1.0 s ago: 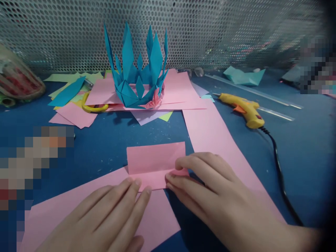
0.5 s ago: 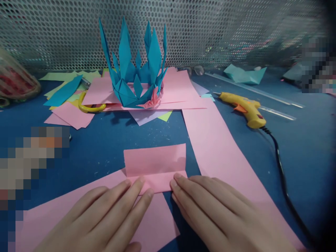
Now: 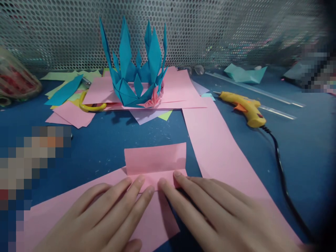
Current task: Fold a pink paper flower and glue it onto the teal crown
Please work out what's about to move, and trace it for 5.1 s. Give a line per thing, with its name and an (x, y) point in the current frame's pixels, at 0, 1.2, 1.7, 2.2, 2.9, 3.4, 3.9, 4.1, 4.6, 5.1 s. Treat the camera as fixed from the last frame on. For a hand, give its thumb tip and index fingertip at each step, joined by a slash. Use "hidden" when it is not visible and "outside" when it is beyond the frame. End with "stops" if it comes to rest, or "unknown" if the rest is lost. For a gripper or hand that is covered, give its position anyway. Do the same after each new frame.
small folded pink paper: (156, 168) (157, 169) (159, 178) (147, 205) (152, 197) (151, 198) (152, 196) (153, 184) (150, 182) (150, 184)
right hand: (193, 207)/(163, 188) (195, 174)/(184, 177) (182, 190)/(163, 196) (176, 207)/(172, 218) (164, 238)/(165, 209) (168, 228)/(160, 221) (170, 219)/(161, 208) (165, 193)/(162, 197) (164, 184)/(156, 188) (169, 183)/(154, 192)

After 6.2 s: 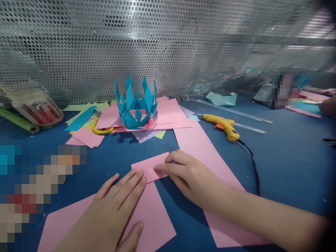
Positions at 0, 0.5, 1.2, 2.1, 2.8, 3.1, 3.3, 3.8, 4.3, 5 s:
small folded pink paper: (152, 169) (153, 174) (154, 175) (153, 175) (153, 176) (153, 176) (153, 175) (154, 174) stops
left hand: (136, 219)/(152, 181) (133, 217)/(148, 189) (134, 217)/(148, 190) (134, 215)/(152, 189) (133, 215)/(145, 191) stops
right hand: (169, 167)/(155, 170) (170, 176)/(155, 181) (173, 176)/(155, 179) (172, 176)/(157, 179) (172, 175)/(156, 177) (172, 175)/(156, 178) (169, 178)/(156, 178) (159, 207)/(145, 185) (160, 203)/(148, 187) (174, 192)/(165, 179)

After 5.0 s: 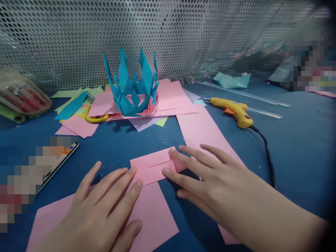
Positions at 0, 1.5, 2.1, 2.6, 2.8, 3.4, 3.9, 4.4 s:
small folded pink paper: (155, 167) (161, 181) (162, 181) (157, 173) stops
left hand: (129, 213)/(143, 184) (139, 228)/(161, 191) outside/(163, 198) outside/(160, 188) outside/(159, 189) outside/(154, 189) outside/(154, 192) (141, 242)/(147, 189)
right hand: (176, 186)/(165, 171) (175, 179)/(164, 182) (176, 177)/(169, 188) (175, 174)/(163, 176) (174, 175)/(164, 176) (175, 182)/(166, 188) (201, 173)/(201, 192) (178, 191)/(161, 175)

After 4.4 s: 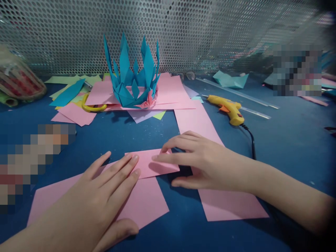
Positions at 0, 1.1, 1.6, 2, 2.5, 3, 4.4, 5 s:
small folded pink paper: (152, 163) (142, 168) (151, 209) (151, 210) (152, 209) (153, 209) (154, 202) (154, 202)
left hand: (135, 219)/(143, 175) (120, 155)/(119, 153) unknown
right hand: (171, 177)/(156, 163) (161, 172)/(168, 189) (171, 171)/(159, 179) (166, 210)/(156, 207) (166, 200)/(154, 197) (158, 170)/(157, 173) (154, 164)/(162, 162) (155, 183)/(158, 161)

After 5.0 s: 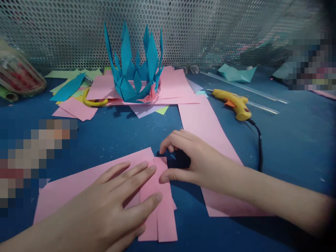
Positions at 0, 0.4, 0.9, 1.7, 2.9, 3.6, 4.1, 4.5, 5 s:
small folded pink paper: (157, 197) (157, 196) (156, 196) (156, 196) (158, 183) (156, 181) (154, 167) (155, 163) (154, 169)
left hand: (131, 208)/(162, 197) (136, 218)/(164, 203) (134, 220)/(164, 213) (138, 224)/(168, 214) (133, 211)/(154, 181) (130, 207)/(151, 206) (130, 203)/(152, 196) (129, 203)/(151, 185) (130, 200)/(155, 199)
right hand: (158, 178)/(162, 157) (160, 174)/(166, 157) (167, 150)/(166, 153) (163, 227)/(154, 163) (172, 207)/(165, 204) (171, 169)/(164, 176) (170, 166)/(160, 162) (168, 162)/(157, 147) (170, 164)/(154, 170)

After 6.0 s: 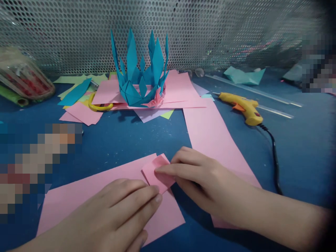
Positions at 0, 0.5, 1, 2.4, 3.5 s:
left hand: (137, 213)/(161, 202) (137, 214)/(161, 199) (136, 213)/(160, 197) (142, 218)/(162, 196) (143, 214)/(161, 194)
right hand: (174, 171)/(158, 179) (171, 172)/(156, 173) (171, 173)/(157, 173) (172, 170)/(158, 168) (180, 189)/(167, 198)

